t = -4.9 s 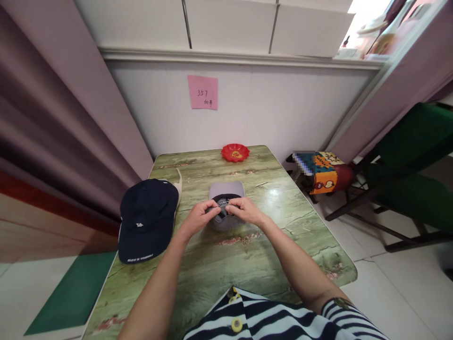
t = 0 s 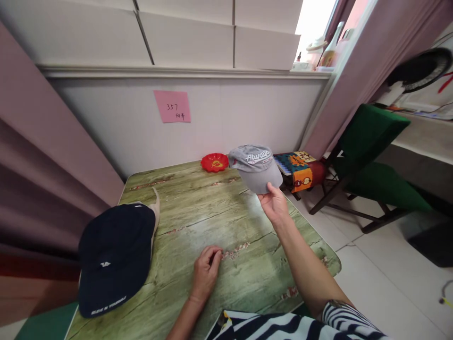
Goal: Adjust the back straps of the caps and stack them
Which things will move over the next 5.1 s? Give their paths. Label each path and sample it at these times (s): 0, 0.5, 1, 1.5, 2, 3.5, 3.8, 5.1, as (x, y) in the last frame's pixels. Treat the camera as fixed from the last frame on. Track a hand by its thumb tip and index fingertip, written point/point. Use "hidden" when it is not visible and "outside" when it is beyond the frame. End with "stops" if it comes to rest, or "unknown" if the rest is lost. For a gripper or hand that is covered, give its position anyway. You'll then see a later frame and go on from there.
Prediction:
gray baseball cap: (256, 167) (263, 197) (263, 197) (261, 192) stops
navy baseball cap: (116, 257) (116, 257) (116, 257) (116, 257) (116, 257) (121, 257) (105, 257) (206, 239)
left hand: (221, 253)/(224, 255) (221, 252)/(224, 254) (221, 252)/(224, 254) (222, 252)/(224, 254) (221, 255)/(224, 259) (101, 231)/(102, 234) (81, 231)/(79, 236) (178, 237)/(176, 236)
right hand: (267, 185)/(269, 179) (276, 214)/(279, 210) (279, 212)/(278, 211) (274, 204)/(275, 202) (273, 223)/(273, 223) (224, 224)/(224, 226) (224, 224)/(224, 226) (221, 198)/(202, 208)

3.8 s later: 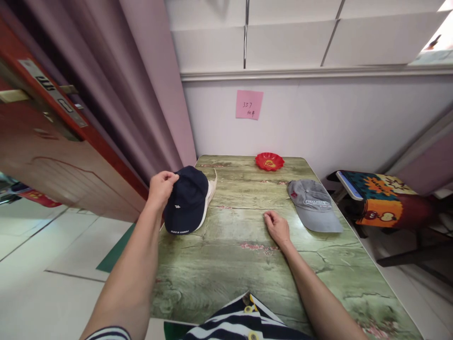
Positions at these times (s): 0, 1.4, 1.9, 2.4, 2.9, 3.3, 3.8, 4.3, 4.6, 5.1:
navy baseball cap: (186, 199) (254, 218) (256, 226) (253, 227) (258, 200) (255, 216) (253, 215) (255, 209) stops
left hand: (179, 177)/(177, 180) (231, 206)/(229, 206) (231, 194)/(251, 191) (220, 188)/(242, 190) (241, 190)/(242, 187) (240, 218)/(242, 216) (239, 216)/(240, 214) (243, 209)/(241, 206) (248, 207)/(249, 200) (246, 203)/(248, 196)
right hand: (266, 215)/(264, 217) (276, 188)/(257, 191) (285, 193)/(273, 188) (288, 193)/(270, 192) (281, 196)/(279, 189) (275, 231)/(274, 227) (259, 227)/(263, 227) (277, 201)/(274, 202) (274, 200)/(270, 204) (263, 200)/(261, 202)

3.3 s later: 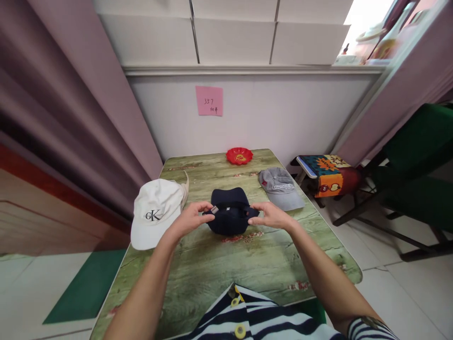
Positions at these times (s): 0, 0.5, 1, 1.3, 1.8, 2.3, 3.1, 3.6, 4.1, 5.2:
left hand: (214, 217)/(216, 215) (213, 215)/(214, 213) (216, 208)/(215, 205) (221, 204)/(222, 197) (218, 201)/(220, 194) (218, 201)/(217, 199) (220, 203)/(220, 201) (219, 203)/(219, 202) stops
right hand: (249, 221)/(248, 217) (235, 221)/(239, 221) (246, 193)/(244, 195) (243, 193)/(240, 197) (233, 195)/(232, 197) (229, 201)/(228, 205) (227, 203)/(227, 206) (231, 204)/(229, 206) (232, 203)/(230, 206) (224, 209)/(222, 204)

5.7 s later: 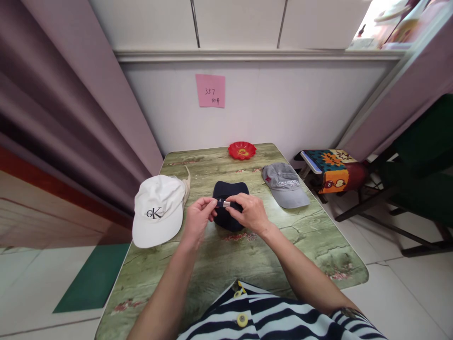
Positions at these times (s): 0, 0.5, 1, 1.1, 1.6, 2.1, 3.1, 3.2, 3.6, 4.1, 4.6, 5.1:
left hand: (218, 201)/(217, 203) (225, 207)/(233, 199) (224, 206)/(224, 205) (223, 206)/(222, 207) (223, 206)/(226, 195) (225, 212)/(223, 200) (226, 212)/(229, 208) (227, 213)/(229, 208) (225, 215)/(228, 204) (220, 212)/(221, 211) (223, 211)/(220, 214) (226, 211)/(228, 204)
right hand: (228, 207)/(227, 203) (229, 209)/(227, 203) (229, 208)/(227, 203) (229, 209)/(227, 204) (229, 208)/(226, 204) (242, 217)/(240, 206) (234, 208)/(232, 210) (232, 209)/(231, 210) (228, 210)/(230, 212) stops

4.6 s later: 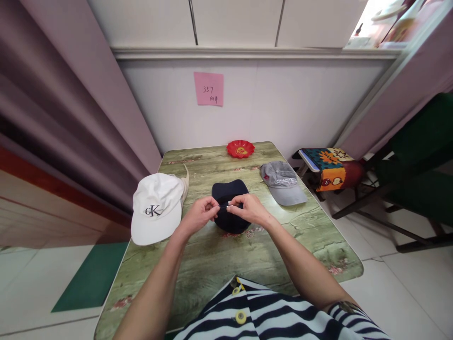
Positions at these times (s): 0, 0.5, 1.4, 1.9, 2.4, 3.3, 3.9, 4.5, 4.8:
navy baseball cap: (231, 205) (230, 204) (230, 206) (230, 207) (230, 207) (222, 229) (231, 223) (232, 219) (233, 218)
left hand: (222, 208)/(218, 211) (224, 208)/(226, 201) (224, 210)/(223, 213) (214, 222)/(216, 203) (211, 217)/(218, 210) (184, 197)/(213, 187) (190, 201)/(224, 191) (202, 197)/(221, 191) (207, 196)/(228, 191)
right hand: (228, 209)/(230, 210) (226, 205)/(227, 209) (232, 206)/(234, 212) (248, 225)/(241, 198) (254, 210)/(245, 207) (261, 188)/(238, 189) (264, 184)/(241, 185) (259, 189)/(237, 190) (259, 189)/(236, 190)

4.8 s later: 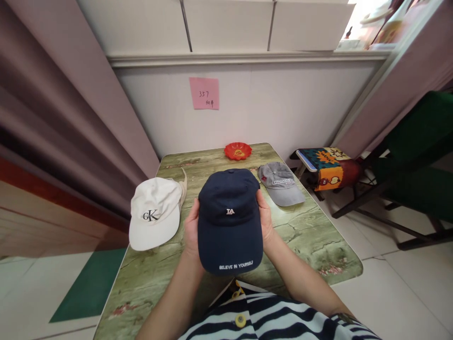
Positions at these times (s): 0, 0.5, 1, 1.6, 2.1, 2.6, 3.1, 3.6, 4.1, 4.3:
navy baseball cap: (229, 220) (228, 222) (233, 222) (230, 223) (235, 234) (219, 222) (234, 212) (234, 201) (270, 158) (285, 157)
left hand: (203, 199)/(224, 194) (190, 199)/(211, 197) (209, 208)/(216, 201) (216, 206)/(212, 211) (219, 216)/(221, 219) unknown
right hand: (255, 190)/(232, 192) (253, 200)/(241, 199) (256, 194)/(252, 193) (245, 196)/(249, 203) (250, 202)/(253, 208) (271, 216)/(247, 214) (263, 211)/(254, 197) (263, 205)/(254, 203) (290, 183)/(290, 177) (299, 184)/(301, 181)

